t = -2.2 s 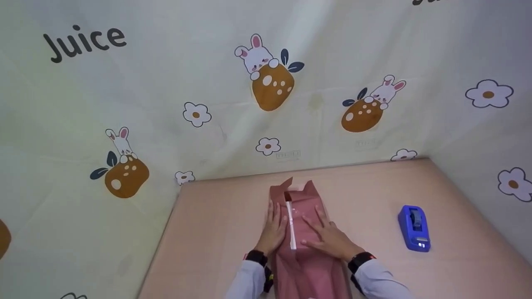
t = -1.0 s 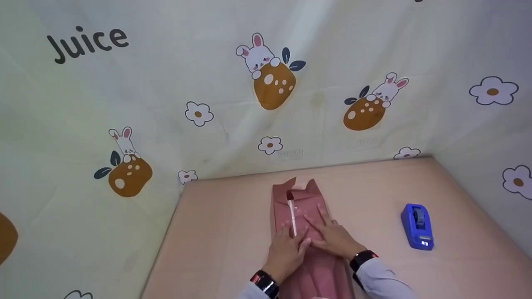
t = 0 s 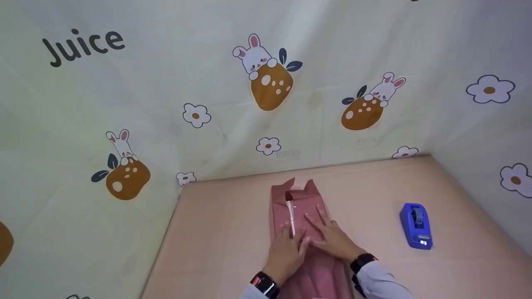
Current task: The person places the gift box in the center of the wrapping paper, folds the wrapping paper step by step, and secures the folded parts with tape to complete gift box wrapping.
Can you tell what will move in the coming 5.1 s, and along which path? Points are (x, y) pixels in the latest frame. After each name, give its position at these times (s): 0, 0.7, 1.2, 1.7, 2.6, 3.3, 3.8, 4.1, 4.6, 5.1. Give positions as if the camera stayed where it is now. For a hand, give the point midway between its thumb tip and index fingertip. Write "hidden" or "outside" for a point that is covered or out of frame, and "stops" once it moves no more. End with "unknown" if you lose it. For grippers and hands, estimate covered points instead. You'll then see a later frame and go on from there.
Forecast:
right hand: (304, 229) (380, 225) (431, 248) (419, 256) (420, 255) (422, 255) (423, 256) (422, 258) (419, 258) (413, 262)

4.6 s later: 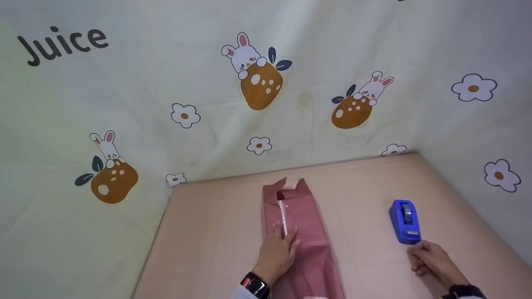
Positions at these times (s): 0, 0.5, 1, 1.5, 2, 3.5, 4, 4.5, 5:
piece of clear tape: (409, 248) (405, 254) (379, 247) (337, 227) (298, 218) (285, 219) stops
right hand: (408, 254) (402, 258) (378, 251) (334, 232) (297, 225) (282, 224) (281, 223) (285, 225) (285, 225)

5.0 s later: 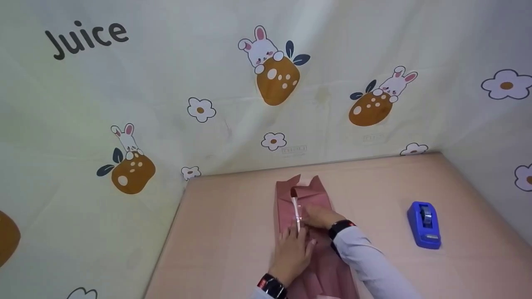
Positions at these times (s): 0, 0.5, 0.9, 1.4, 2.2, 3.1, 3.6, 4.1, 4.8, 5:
left hand: (306, 237) (306, 237) (307, 235) (307, 239) (301, 238) (295, 246) (290, 247) (289, 248) (282, 254) (282, 258)
right hand: (298, 222) (302, 222) (305, 221) (312, 230) (317, 242) (306, 242) (310, 243) (311, 240) (328, 241) (333, 250)

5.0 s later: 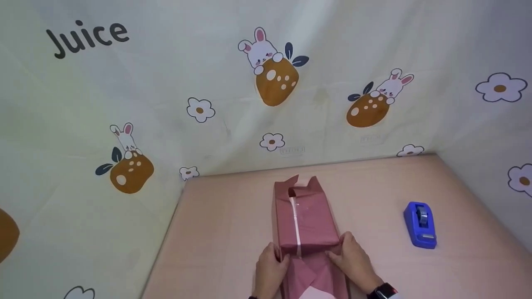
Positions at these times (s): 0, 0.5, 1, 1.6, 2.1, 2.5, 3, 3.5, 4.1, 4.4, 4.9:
left hand: (280, 258) (282, 257) (282, 263) (289, 259) (291, 260) (298, 262) (297, 269) (289, 260) (291, 243) (291, 245) (293, 253)
right hand: (331, 249) (331, 253) (333, 258) (324, 257) (320, 257) (319, 264) (320, 268) (317, 251) (308, 244) (309, 245) (312, 248)

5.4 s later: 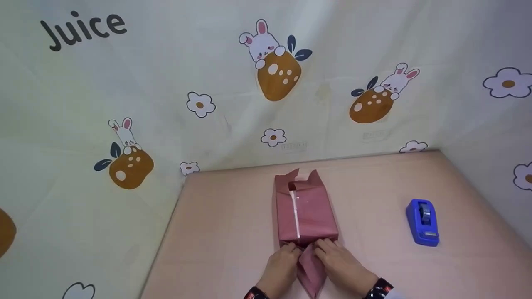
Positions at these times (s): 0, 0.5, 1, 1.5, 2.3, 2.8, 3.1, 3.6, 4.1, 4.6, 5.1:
left hand: (293, 259) (296, 263) (294, 256) (288, 248) (290, 248) (300, 246) (297, 244) (295, 243) (295, 247) (297, 245) (296, 243)
right hand: (315, 259) (316, 268) (318, 258) (314, 247) (318, 243) (317, 243) (318, 241) (318, 242) (320, 241) (319, 241) (317, 248)

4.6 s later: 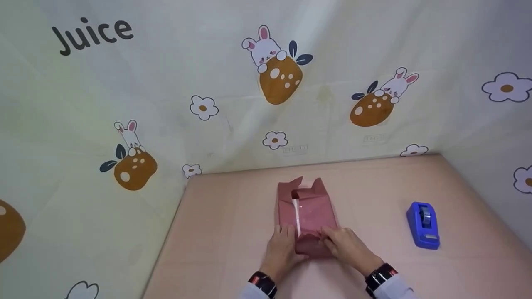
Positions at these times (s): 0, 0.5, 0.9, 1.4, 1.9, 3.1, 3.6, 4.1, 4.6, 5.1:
left hand: (298, 247) (297, 244) (288, 247) (294, 246) (295, 244) (296, 244) (298, 238) (296, 238) (305, 241) (317, 250)
right hand: (319, 243) (318, 250) (317, 238) (312, 243) (313, 243) (314, 236) stops

